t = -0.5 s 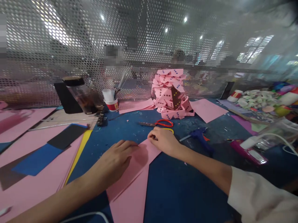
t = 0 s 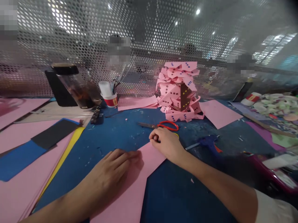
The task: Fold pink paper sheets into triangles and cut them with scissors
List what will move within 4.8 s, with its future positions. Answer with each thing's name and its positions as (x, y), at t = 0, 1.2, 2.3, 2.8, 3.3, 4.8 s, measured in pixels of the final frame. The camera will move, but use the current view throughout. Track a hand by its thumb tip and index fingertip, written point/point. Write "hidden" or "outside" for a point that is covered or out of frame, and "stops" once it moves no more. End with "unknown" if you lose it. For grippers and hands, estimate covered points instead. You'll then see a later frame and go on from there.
folded pink paper sheet: (129, 188) (130, 189) (129, 189) (125, 191) stops
left hand: (130, 170)/(143, 162) (132, 168)/(142, 162) (134, 168)/(144, 160) (133, 154)/(145, 148) (133, 157)/(142, 152) (122, 161)/(125, 166)
right hand: (155, 138)/(153, 139) (148, 143)/(151, 135) (152, 138)/(152, 134) (152, 139)/(151, 135) (144, 145)/(149, 136) (148, 143)/(150, 137)

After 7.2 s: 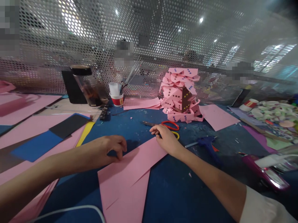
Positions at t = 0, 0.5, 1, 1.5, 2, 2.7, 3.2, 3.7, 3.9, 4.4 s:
folded pink paper sheet: (128, 178) (128, 179) (134, 174) (136, 177) (126, 174) (134, 155) (142, 161) (142, 167) (144, 169) (141, 187)
left hand: (119, 156)/(119, 162) (117, 157)/(123, 161) (136, 179)/(146, 152) (132, 172)/(144, 150) (123, 149)/(125, 149) (118, 126)/(116, 132) (124, 131)/(119, 139) (129, 139)/(123, 142) (130, 138)/(123, 143) (132, 140)/(129, 138)
right hand: (160, 136)/(151, 132) (159, 135)/(151, 133) (158, 135)/(152, 135) (159, 133)/(153, 133) (163, 128)/(155, 126) (159, 128)/(156, 125) (162, 124)/(161, 126) (157, 127)/(157, 129) (157, 126)/(157, 129) (150, 134)/(151, 136)

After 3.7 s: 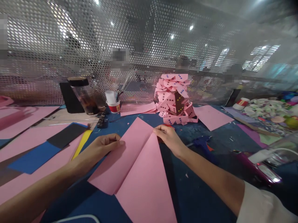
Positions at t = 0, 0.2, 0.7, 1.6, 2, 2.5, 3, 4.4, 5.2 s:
folded pink paper sheet: (139, 172) (142, 173) (139, 191) (139, 200) (139, 201) (139, 201) (141, 196) (146, 161) (142, 154)
left hand: (125, 145)/(120, 148) (127, 144)/(121, 149) (128, 146)/(126, 144) (138, 147)/(140, 147) (137, 150)/(139, 152) (139, 149)/(137, 153) (131, 155)/(138, 154) (121, 150)/(127, 138) (134, 177)/(139, 153)
right hand: (153, 131)/(153, 133) (152, 130)/(152, 133) (147, 138)/(148, 140) (142, 148)/(143, 150) (142, 150)/(142, 153) (143, 150)/(142, 151) (147, 151)/(143, 147) (157, 129)/(158, 127) (153, 131)/(150, 130)

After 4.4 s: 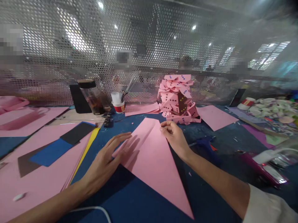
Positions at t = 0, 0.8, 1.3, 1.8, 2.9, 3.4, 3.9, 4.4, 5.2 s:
folded pink paper sheet: (150, 158) (147, 152) (137, 163) (143, 173) (139, 186) stops
left hand: (127, 147)/(132, 136) (140, 172)/(144, 151) (135, 166)/(132, 144) (120, 167)/(128, 126) (142, 160)/(147, 152) (140, 161)/(147, 152) (139, 160)/(146, 151) (138, 161)/(145, 151) (138, 161)/(146, 153)
right hand: (161, 128)/(162, 126) (157, 130)/(154, 128) (142, 164)/(125, 160) (168, 113)/(150, 123) (154, 141)/(152, 135) (155, 142)/(150, 142) stops

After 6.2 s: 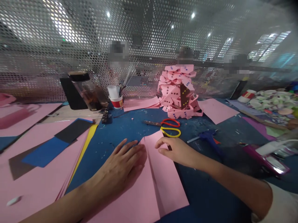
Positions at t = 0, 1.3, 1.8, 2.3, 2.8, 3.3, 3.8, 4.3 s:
folded pink paper sheet: (142, 183) (145, 185) (147, 183) (147, 185) (148, 179) (144, 167) stops
left hand: (139, 162)/(149, 152) (139, 167)/(150, 157) (140, 172)/(152, 164) (146, 179)/(152, 165) (148, 222)/(154, 171) (142, 188)/(151, 162) (140, 188)/(150, 164) (140, 188)/(150, 165)
right hand: (160, 150)/(156, 148) (164, 157)/(158, 158) (162, 158)/(159, 158) (165, 160)/(159, 159) (165, 154)/(160, 154) (164, 154)/(159, 152) (164, 154)/(159, 155) (166, 155)/(160, 158)

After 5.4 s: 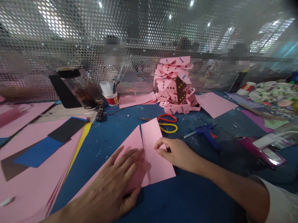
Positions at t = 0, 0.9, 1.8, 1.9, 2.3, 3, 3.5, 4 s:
folded pink paper sheet: (138, 162) (134, 153) (134, 152) stops
left hand: (134, 183)/(147, 162) (138, 171)/(148, 157) (136, 171)/(146, 157) (135, 171)/(146, 158) (135, 171)/(147, 157) (136, 168)/(146, 157) (136, 168)/(147, 158) (137, 170)/(147, 160)

